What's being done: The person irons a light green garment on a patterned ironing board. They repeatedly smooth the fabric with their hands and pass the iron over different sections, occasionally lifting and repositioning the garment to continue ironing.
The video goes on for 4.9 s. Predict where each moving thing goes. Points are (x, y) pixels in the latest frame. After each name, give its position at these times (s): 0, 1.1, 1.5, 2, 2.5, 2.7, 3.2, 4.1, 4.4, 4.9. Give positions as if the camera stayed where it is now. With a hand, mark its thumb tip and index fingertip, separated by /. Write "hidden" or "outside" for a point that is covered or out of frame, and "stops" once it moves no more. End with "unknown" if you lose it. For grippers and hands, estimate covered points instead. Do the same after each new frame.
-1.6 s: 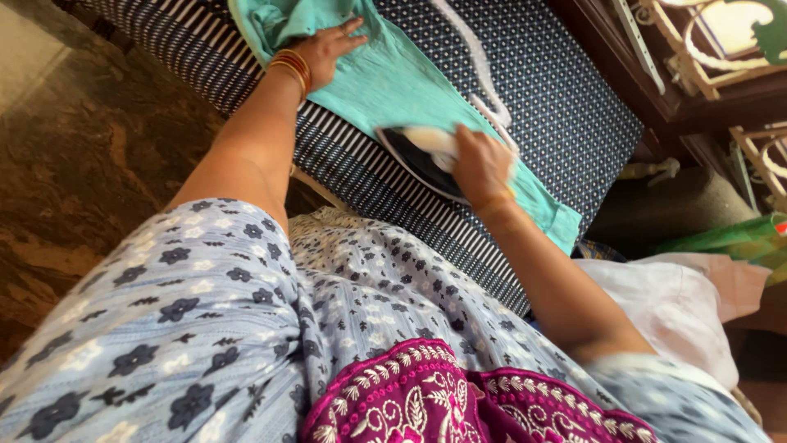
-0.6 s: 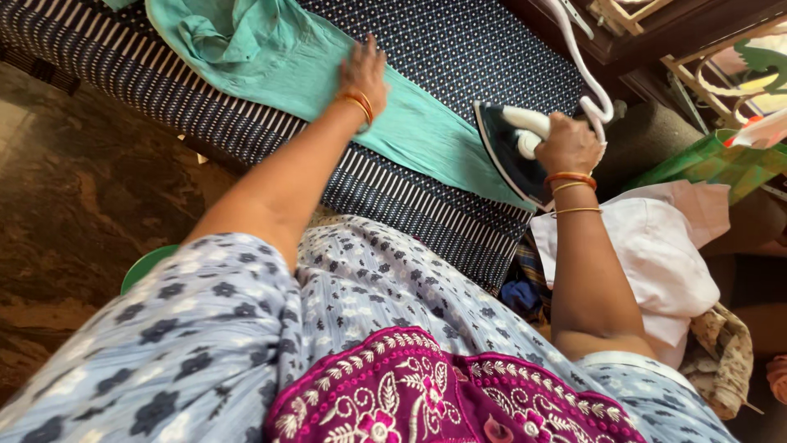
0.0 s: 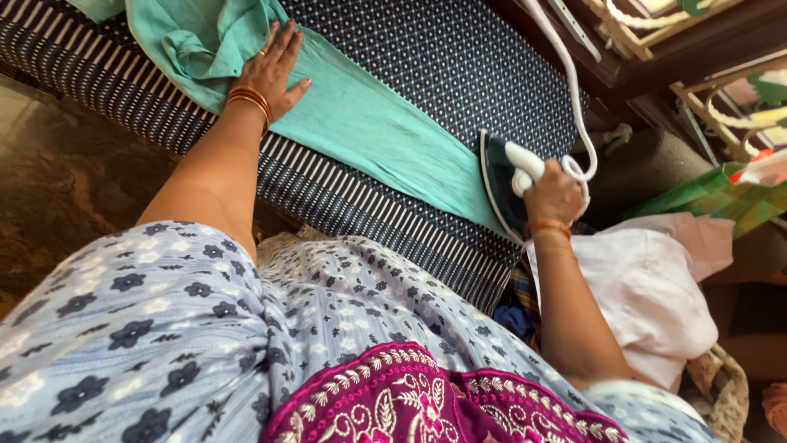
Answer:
black and white electric iron: (516, 182) (509, 180) (510, 211) (544, 136) (561, 39) (565, 44) (555, 61) (560, 47) (556, 61) (531, 55)
right hand: (535, 183)/(545, 178) (533, 183)/(543, 176) (535, 216)/(545, 206) (568, 130)/(575, 114) (563, 70)/(585, 51) (567, 82)/(578, 75) (557, 76)/(558, 69) (587, 87)/(584, 73) (620, 65)/(603, 74) (634, 69)/(608, 74)

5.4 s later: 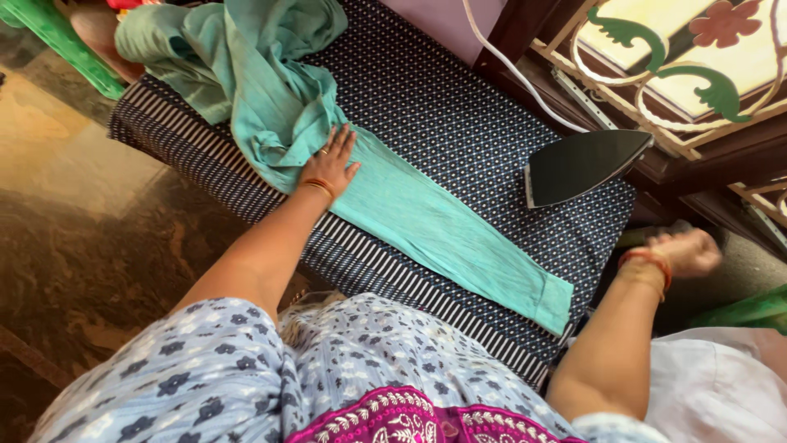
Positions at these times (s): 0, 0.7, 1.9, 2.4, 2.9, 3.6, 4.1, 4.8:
light green long-sleeved shirt: (314, 133) (294, 122) (382, 73) (313, 24) (445, 30) (352, 22) (339, 98) (288, 68)
left hand: (357, 165)/(352, 132) (299, 159)/(300, 154) unknown
right hand: (693, 223)/(693, 227) (360, 209)/(368, 192) (592, 41)/(585, 29) outside (562, 36)/(594, 30) (496, 163)/(504, 162) (404, 228)/(420, 200) (308, 170)/(309, 150)

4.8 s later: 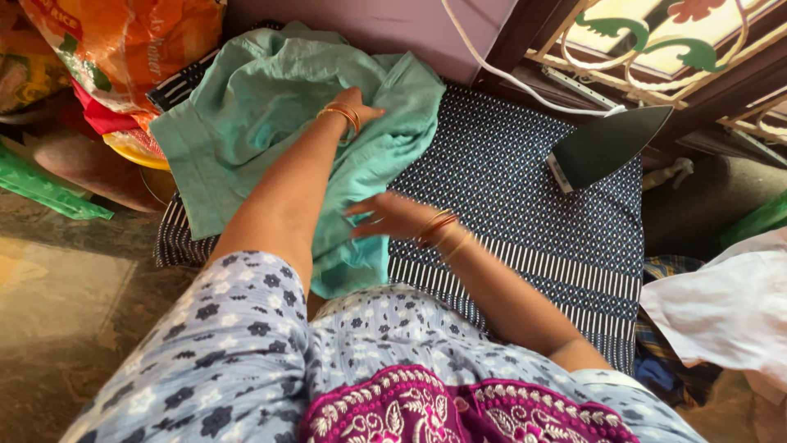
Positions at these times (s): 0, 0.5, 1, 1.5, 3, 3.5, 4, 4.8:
light green long-sleeved shirt: (301, 141) (336, 173) (359, 173) (316, 154) (308, 175) (310, 163) (310, 174) (303, 168)
left hand: (382, 117)/(361, 104) (361, 151)/(407, 132) (367, 139)/(409, 110) (424, 147)/(433, 142) (340, 149)/(345, 146) (353, 211)/(369, 192) (302, 252)/(332, 226) (378, 225)/(352, 160)
right hand: (356, 232)/(350, 212) (428, 165)/(419, 143) (621, 201)/(606, 206) (590, 259)/(611, 238) (612, 257)/(623, 249) (592, 257)/(626, 263) (588, 290)/(617, 285) (582, 233)/(594, 224)

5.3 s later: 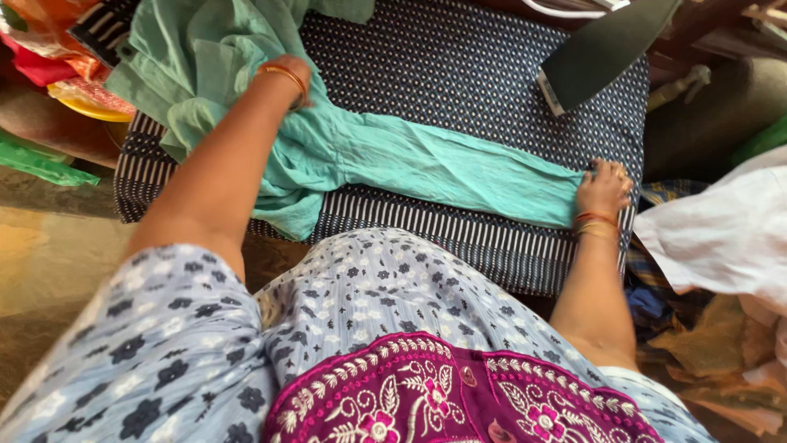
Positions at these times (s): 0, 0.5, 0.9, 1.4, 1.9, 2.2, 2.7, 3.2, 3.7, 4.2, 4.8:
light green long-sleeved shirt: (289, 129) (294, 78) (308, 129) (302, 133) (304, 120) (316, 117) (311, 120) (312, 116) (328, 123) (310, 121) (331, 136)
left hand: (310, 102)/(296, 90) (256, 22)/(256, 19) (283, 195)/(290, 179) (366, 78)/(352, 51) (272, 37)/(264, 45) (315, 111)/(304, 78) (261, 182)/(268, 166) (427, 160)/(427, 121) (347, 142)/(313, 81) (362, 132)/(346, 78) (354, 101)/(352, 84)
right hand: (584, 179)/(593, 164) (700, 173)/(698, 165) (611, 254)/(600, 243) (614, 179)/(625, 197) (658, 186)/(655, 200) (637, 181)/(640, 200) (619, 194)/(633, 215) (624, 184)/(628, 205) (624, 184)/(630, 205) (623, 191)/(633, 191) (608, 188)/(612, 183)

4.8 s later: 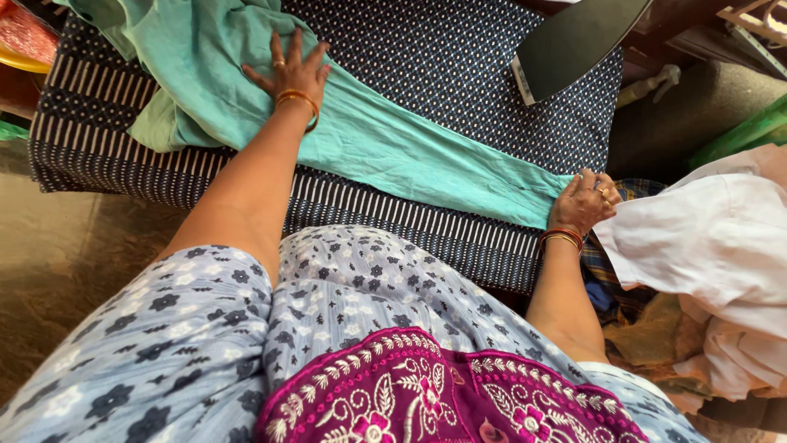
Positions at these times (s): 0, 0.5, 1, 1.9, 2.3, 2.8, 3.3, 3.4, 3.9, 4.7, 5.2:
light green long-sleeved shirt: (301, 105) (303, 105) (302, 109) (300, 123) (300, 125) (298, 118) (298, 126) (294, 124) (292, 113) (282, 107) (267, 108)
left hand: (327, 68)/(326, 49) (317, 47)/(319, 53) (307, 45)/(302, 30) (523, 228)/(533, 208) (528, 239)/(538, 214) (549, 223)/(546, 208) (524, 238)/(550, 220) (521, 251)/(549, 220) (454, 195)/(452, 145) (265, 75)/(236, 35) (324, 109)/(294, 65)
right hand: (575, 178)/(580, 173) (586, 180)/(590, 183) (592, 180)/(599, 183) (575, 242)/(587, 237) (585, 241)/(590, 237) (580, 224)/(585, 217) (578, 215)/(590, 213) (574, 217)/(577, 209) (579, 196)/(590, 184) (582, 184)/(605, 161) (587, 115)/(615, 93)

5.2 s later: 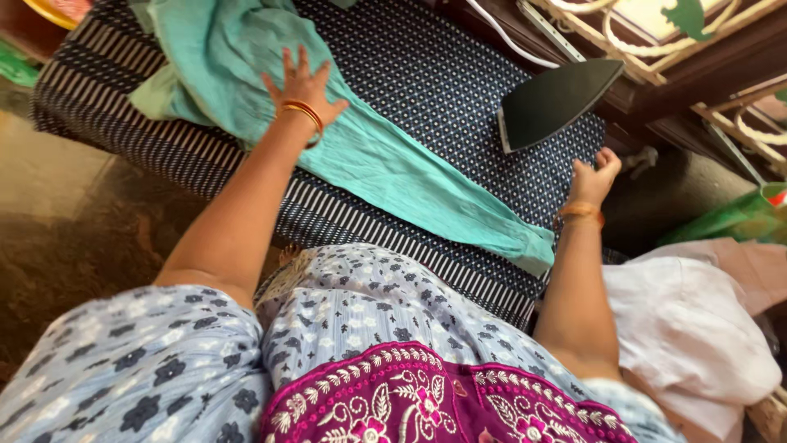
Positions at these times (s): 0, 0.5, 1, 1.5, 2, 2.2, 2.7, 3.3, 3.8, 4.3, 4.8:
black and white electric iron: (556, 102) (526, 110) (401, 141) (351, 155) (352, 157) (333, 126) (339, 153) (335, 139) (335, 133) (314, 126) (289, 132)
light green long-sleeved shirt: (301, 105) (301, 105) (301, 105) (258, 63) (247, 58) (239, 55) (226, 54) stops
left hand: (343, 106)/(323, 59) (292, 137)/(268, 99) (303, 107)/(293, 84) (337, 51)/(337, 41) (320, 42)/(312, 39) (319, 43)/(311, 42) (318, 41)/(309, 41) (286, 60)/(290, 34) (268, 97)/(271, 73) (241, 110)/(238, 82) (236, 111)/(233, 83)
right hand: (579, 163)/(606, 148) (546, 115)/(558, 101) (423, 124)/(439, 107) (388, 146)/(402, 138) (391, 151)/(404, 148) (380, 115)/(387, 119) (389, 140)/(394, 143) (382, 122)/(387, 124) (373, 117)/(379, 111) (351, 121)/(351, 99) (329, 121)/(324, 101)

